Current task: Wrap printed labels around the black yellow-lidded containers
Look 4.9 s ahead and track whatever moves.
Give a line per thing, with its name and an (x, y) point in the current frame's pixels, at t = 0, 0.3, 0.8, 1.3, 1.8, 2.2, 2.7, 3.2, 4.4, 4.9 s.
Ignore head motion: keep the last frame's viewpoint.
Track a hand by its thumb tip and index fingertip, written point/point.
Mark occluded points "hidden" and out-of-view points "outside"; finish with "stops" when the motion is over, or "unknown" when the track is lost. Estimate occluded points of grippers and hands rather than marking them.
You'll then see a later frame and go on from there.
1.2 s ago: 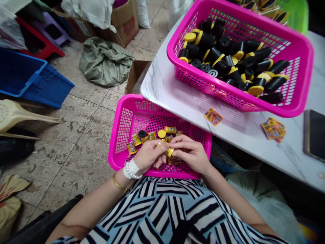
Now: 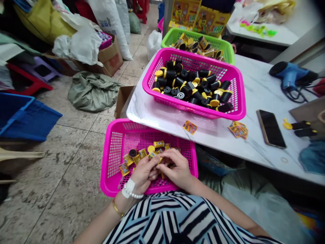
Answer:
yellow printed label sleeve: (190, 127) (190, 127) (190, 127) (190, 127) (188, 125) (179, 136) (173, 140) (171, 144) (168, 145) (166, 143)
left hand: (159, 154)/(157, 161) (163, 154)/(159, 158) (163, 154)/(160, 158) (160, 151)/(157, 151) (167, 149)/(162, 143) (181, 138)/(176, 137) (167, 136)/(164, 143) (163, 140)/(164, 144) (170, 147)/(166, 150) (166, 143)/(165, 142)
right hand: (160, 165)/(160, 157) (159, 168)/(158, 153) (164, 163)/(160, 156) (169, 150)/(165, 153) (193, 123)/(191, 125) (184, 139)/(184, 139) (179, 137)/(180, 145) (179, 141)/(176, 148) (225, 102)/(230, 102) (220, 116)/(217, 103)

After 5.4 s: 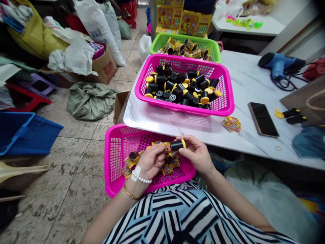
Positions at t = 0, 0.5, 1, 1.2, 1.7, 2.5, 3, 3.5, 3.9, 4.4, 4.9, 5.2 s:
yellow printed label sleeve: (165, 146) (165, 145) (165, 147) (166, 148) (160, 150) (162, 151) (160, 157) (160, 163) (160, 163) (160, 166) (160, 161) (160, 160)
black yellow-lidded container: (178, 145) (175, 144) (175, 147) (174, 147) (163, 150) (163, 151) (161, 157) (161, 163) (161, 163) (161, 167) (160, 162) (161, 161)
left hand: (166, 146)/(164, 147) (163, 143)/(164, 147) (162, 145)/(162, 150) (162, 148)/(162, 144) (164, 149)/(165, 146) (164, 154)/(166, 145) (159, 155)/(161, 157) (157, 154)/(158, 160) (157, 153)/(159, 160) (160, 154)/(160, 164) stops
right hand: (179, 150)/(179, 141) (174, 149)/(175, 142) (173, 151)/(175, 143) (171, 153)/(174, 144) (169, 156)/(167, 148) (167, 157)/(168, 149) (163, 163)/(161, 152) (163, 164)/(162, 160) (164, 165)/(163, 159) (164, 169)/(164, 167) (164, 167)/(162, 163) (163, 169)/(162, 167)

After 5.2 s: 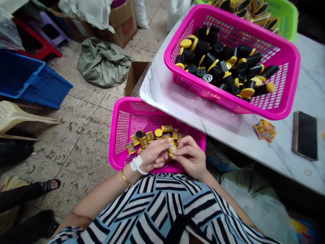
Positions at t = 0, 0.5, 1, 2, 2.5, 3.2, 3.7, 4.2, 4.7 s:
pink basket of black containers: (231, 63) (231, 63) (231, 63) (231, 63) (231, 63) (241, 58) (264, 41) (277, 10) outside
left hand: (173, 142)/(169, 149) (172, 140)/(168, 145) (174, 144)/(172, 142) (172, 143)/(169, 142) unknown
right hand: (173, 157)/(173, 155) (173, 157)/(177, 142) (173, 151)/(174, 143) (174, 149)/(171, 140) (187, 146)/(186, 134) (273, 85)/(263, 85) (288, 74)/(280, 72) (288, 60)/(280, 61) (292, 84)/(304, 73)

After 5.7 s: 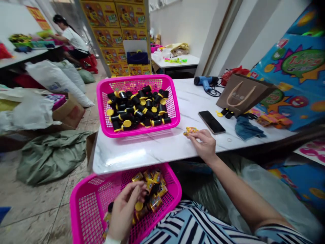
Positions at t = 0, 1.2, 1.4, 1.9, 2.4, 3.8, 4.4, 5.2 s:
yellow printed label sleeve: hidden (115, 181) (116, 184) (114, 177) (102, 185) (119, 179) (120, 172) (119, 175)
black yellow-lidded container: hidden hidden hidden hidden hidden (123, 160) (123, 165) (123, 172)
left hand: (141, 184)/(143, 182) (108, 180)/(111, 184) (109, 182)/(115, 187) (106, 187)/(113, 184) (102, 190)/(104, 187) (117, 181)/(118, 180) (118, 173)/(117, 174) (117, 180)/(119, 173)
right hand: (189, 135)/(188, 136) (108, 178)/(117, 178) (109, 179)/(120, 180) (108, 168)/(121, 173) (106, 183)/(112, 185) (126, 162)/(122, 156) (126, 167)/(124, 162) (128, 177)/(123, 168)

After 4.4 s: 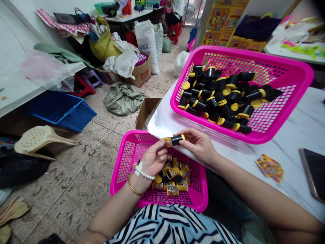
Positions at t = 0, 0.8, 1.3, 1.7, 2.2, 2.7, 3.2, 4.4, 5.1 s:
yellow printed label sleeve: (168, 142) (169, 145) (171, 144) (170, 143) (172, 143) (173, 140) (176, 138) (176, 146) (173, 143)
black yellow-lidded container: (177, 140) (174, 145) (174, 143) (173, 143) (174, 143) (175, 140) (178, 138) (178, 147) (175, 144)
left hand: (166, 141)/(164, 142) (168, 148)/(168, 143) (171, 142)/(172, 143) (175, 146)/(175, 139) (170, 140)/(171, 139) (171, 136)/(173, 138) (179, 139)/(181, 135) (176, 136)/(175, 144) (175, 137)/(175, 149)
right hand: (180, 143)/(178, 137) (177, 153)/(175, 141) (178, 148)/(174, 140) (178, 149)/(178, 143) (178, 149)/(179, 143) (180, 145)/(179, 140) (181, 144)/(183, 140) (180, 150)/(177, 142) (181, 147)/(179, 143)

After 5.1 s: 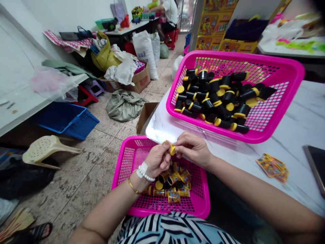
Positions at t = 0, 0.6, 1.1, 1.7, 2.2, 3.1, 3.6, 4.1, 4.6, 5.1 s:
stack of printed labels: (273, 167) (273, 167) (271, 159) (256, 161) (253, 162) (247, 166) stops
yellow printed label sleeve: hidden hidden hidden hidden hidden (179, 186) (169, 178) (166, 177) (158, 171) (149, 172)
left hand: (170, 142)/(171, 153) (181, 128)/(176, 125) (185, 148)/(180, 150) (183, 163)/(178, 163) (175, 171)/(173, 168) (179, 180)/(175, 184) (161, 179)/(166, 182) (162, 181)/(163, 179) (155, 174)/(157, 175) (148, 176)/(150, 177)
right hand: (176, 151)/(174, 147) (195, 151)/(193, 147) (270, 163)/(270, 158) (238, 165)/(245, 153) (215, 177)/(228, 159) (181, 183)/(178, 177) (174, 171)/(175, 186) (171, 178)/(171, 189) (166, 176)/(164, 181) (180, 121)/(183, 118)

